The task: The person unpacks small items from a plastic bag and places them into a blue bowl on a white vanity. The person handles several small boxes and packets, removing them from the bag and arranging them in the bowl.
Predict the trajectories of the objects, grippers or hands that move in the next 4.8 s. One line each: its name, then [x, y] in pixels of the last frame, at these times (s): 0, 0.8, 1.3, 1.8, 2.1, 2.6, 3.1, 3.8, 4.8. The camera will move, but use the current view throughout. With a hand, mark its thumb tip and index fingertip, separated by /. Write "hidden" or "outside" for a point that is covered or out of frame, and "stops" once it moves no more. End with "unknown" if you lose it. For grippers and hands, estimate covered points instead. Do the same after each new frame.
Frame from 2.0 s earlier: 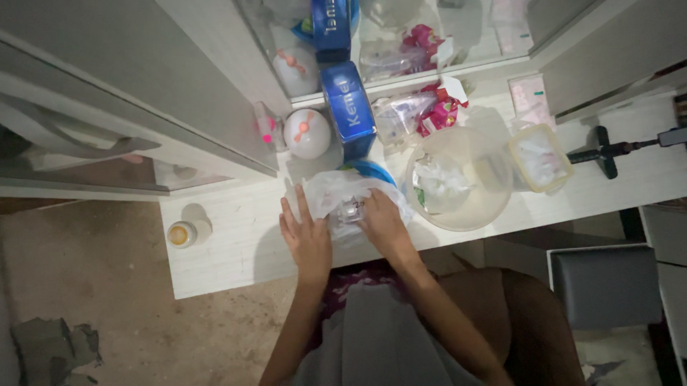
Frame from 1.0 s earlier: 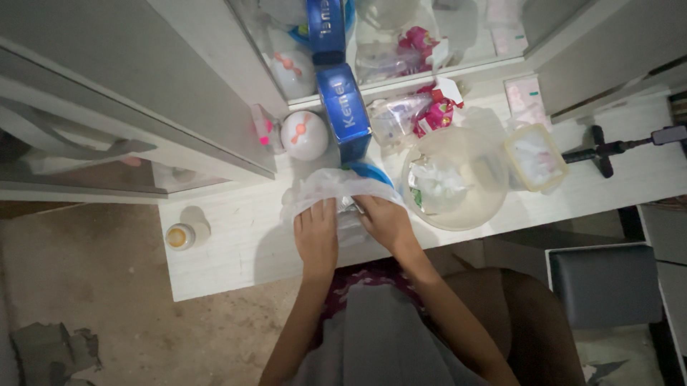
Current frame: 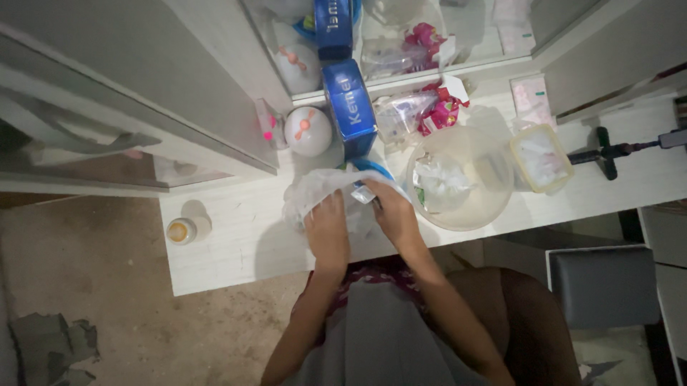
yellow blister pack: hidden [367, 205] [369, 201] [371, 196] [366, 215] [310, 222] [305, 225] hidden [301, 228]
blue and silver medicine strip: hidden [388, 177] [391, 173] [394, 170] [371, 178] [320, 177] [327, 180] [330, 180] [324, 199]
silver foil medicine strip: hidden [403, 162] [367, 188] [404, 149] [372, 159] [336, 185] [343, 194] [348, 197] [371, 195]
silver blister pack with red print: hidden hidden hidden hidden hidden [314, 195] [311, 202] [313, 203] [315, 210]
left hand: [337, 218]/[335, 191] [344, 217]/[340, 209] [364, 214]/[363, 203] [338, 205]/[337, 181] [394, 238]/[355, 184] [339, 213]/[332, 192] [331, 218]/[332, 196] [334, 219]/[334, 197] [334, 223]/[335, 202]
right hand: [375, 200]/[368, 180] [375, 192]/[373, 174] [374, 201]/[364, 174] [385, 183]/[390, 172] [369, 198]/[369, 179] [348, 217]/[349, 187] [355, 221]/[359, 191] [357, 226]/[364, 197] [377, 210]/[384, 194]

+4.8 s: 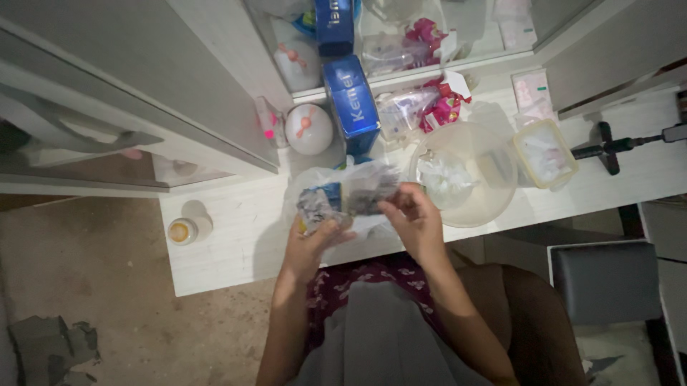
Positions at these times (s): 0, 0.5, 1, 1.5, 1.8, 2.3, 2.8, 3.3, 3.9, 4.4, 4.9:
yellow blister pack: [302, 226] [299, 216] [323, 204] [323, 222] [307, 212] [303, 214] [305, 215] [300, 214] [298, 211] [309, 221] [292, 222]
blue and silver medicine strip: [325, 196] [297, 191] [307, 189] [338, 199] [306, 195] [302, 194] [303, 194] [296, 197] [296, 193] [320, 195] [299, 202]
silver foil medicine strip: [372, 191] [346, 202] [350, 201] hidden hidden hidden hidden hidden hidden hidden hidden
silver blister pack with red print: [316, 207] [292, 206] [294, 210] [352, 204] [353, 205] [349, 207] [351, 207] [361, 199] [351, 185] stops
small clear pouch with printed label: hidden hidden hidden [338, 225] [316, 218] [312, 218] [313, 219] [309, 221] [312, 220] [348, 217] [342, 208]
left hand: [336, 220]/[335, 198] [311, 211]/[305, 193] [321, 216]/[318, 196] [360, 227]/[348, 202] [334, 218]/[321, 198] [331, 216]/[317, 194] [332, 216]/[319, 197] [317, 213]/[308, 199] [298, 218]/[299, 196] [328, 214]/[323, 199] [301, 208]/[292, 197]
right hand: [378, 206]/[386, 190] [357, 209]/[351, 201] [362, 209]/[354, 199] [355, 216]/[363, 191] [370, 204]/[374, 197] [368, 206]/[372, 199] [370, 207]/[373, 200] [384, 198]/[389, 192] [348, 213]/[345, 203] [355, 213]/[366, 197] [355, 206]/[354, 198]

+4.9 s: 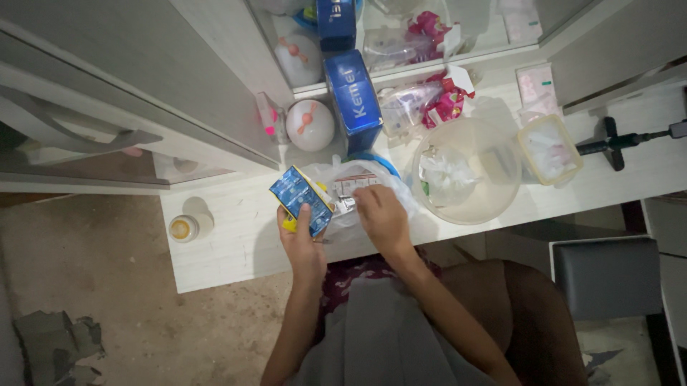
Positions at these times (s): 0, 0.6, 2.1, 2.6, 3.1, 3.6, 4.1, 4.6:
yellow blister pack: [294, 220] hidden [324, 227] [324, 227] [322, 227] [315, 226] [314, 207] [334, 204]
blue and silver medicine strip: [302, 199] [328, 204] [371, 211] [371, 212] [369, 211] [330, 218] [356, 188] [366, 180]
left hand: [303, 206]/[294, 195] [320, 212]/[322, 196] [346, 224]/[353, 220] [344, 223]/[351, 218] [343, 224]/[351, 219] [303, 208]/[323, 196] [297, 218]/[300, 186] [320, 209]/[322, 192]
right hand: [358, 204]/[357, 195] [358, 215]/[349, 190] [412, 176]/[397, 177] [413, 176]/[398, 177] [410, 177]/[395, 178] [347, 234]/[335, 222] [355, 204]/[350, 192] [367, 195]/[356, 188]

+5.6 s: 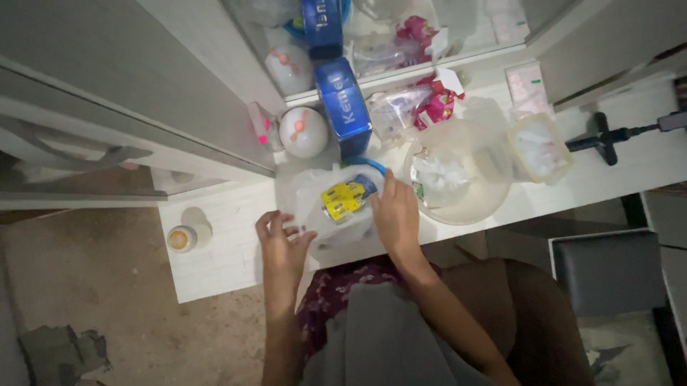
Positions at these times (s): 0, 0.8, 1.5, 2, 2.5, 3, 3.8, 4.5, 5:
white plastic bag: [346, 214] [357, 210] [364, 213] [372, 205] [408, 180] [558, 129] [475, 161] [441, 183] [441, 183]
white plastic bag: [301, 191] [301, 191] [301, 191] [301, 191] [301, 191] [301, 191] [301, 191] [331, 212] [348, 206]
left hand: [315, 229]/[289, 211] [340, 217]/[341, 185] [339, 207]/[350, 206] [342, 213]/[343, 198] [362, 206]/[368, 197] [484, 167]/[497, 152] [463, 168]/[463, 153] [346, 218]/[341, 189] [343, 225]/[334, 223]
right hand: [373, 194]/[385, 172] [363, 207]/[363, 193] [358, 214]/[366, 196] [361, 206]/[351, 179] [416, 180]/[415, 173] [507, 188]/[522, 146] [469, 184]/[468, 165] [367, 219]/[365, 195] [368, 215]/[368, 198]

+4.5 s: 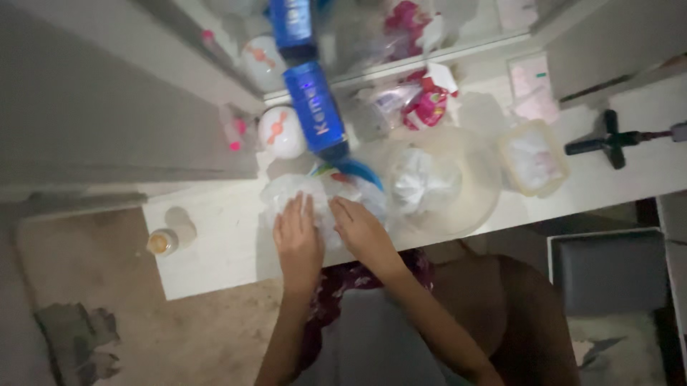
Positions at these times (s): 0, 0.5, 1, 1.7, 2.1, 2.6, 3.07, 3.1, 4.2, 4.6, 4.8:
white plastic bag: [317, 204] [331, 199] [331, 200] [329, 210] [327, 207] [327, 208] [325, 211] [325, 211] [321, 205] stops
left hand: [312, 225]/[306, 197] [310, 232]/[301, 229] [297, 223]/[295, 219] [282, 214]/[279, 210] [296, 221]/[287, 216] [290, 218]/[285, 213] [282, 211]/[285, 200] [278, 211]/[284, 203] [288, 230]/[284, 205] [295, 225]/[287, 198] [301, 225]/[286, 198]
right hand: [335, 227]/[332, 202] [337, 222]/[336, 205] [321, 235]/[324, 216] [355, 216]/[352, 207] [318, 236]/[309, 220] [319, 227]/[322, 221] [338, 211]/[352, 200] [341, 208]/[356, 196] [332, 244]/[327, 199] [325, 225]/[325, 200] [331, 225]/[326, 207]

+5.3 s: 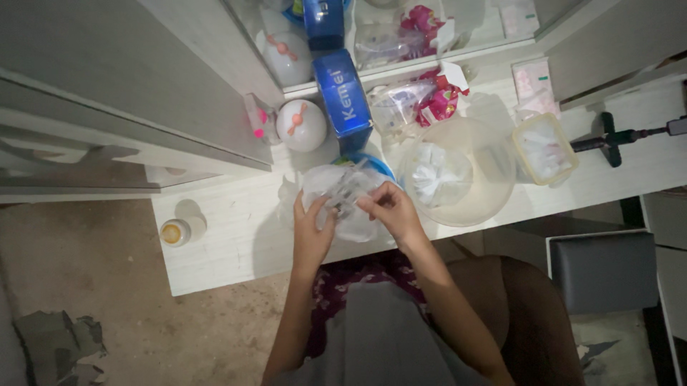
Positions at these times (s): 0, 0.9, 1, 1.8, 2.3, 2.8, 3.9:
clear plastic pouch with white pills: [346, 190] [335, 202] [335, 202] [334, 207] [324, 201] [289, 195] [287, 201]
silver medicine strips with black writing: hidden hidden hidden hidden [346, 215] [344, 210] [362, 172]
left hand: [333, 211]/[326, 198] [325, 208]/[328, 208] [325, 208]/[328, 206] [316, 204]/[319, 200] [326, 212]/[315, 201] [287, 205]/[284, 203] [286, 214]/[281, 193]
right hand: [363, 203]/[376, 202] [353, 214]/[360, 203] [353, 214]/[360, 203] [360, 204]/[354, 201] [353, 221]/[355, 198] [359, 208]/[361, 200] [380, 192]/[384, 191]

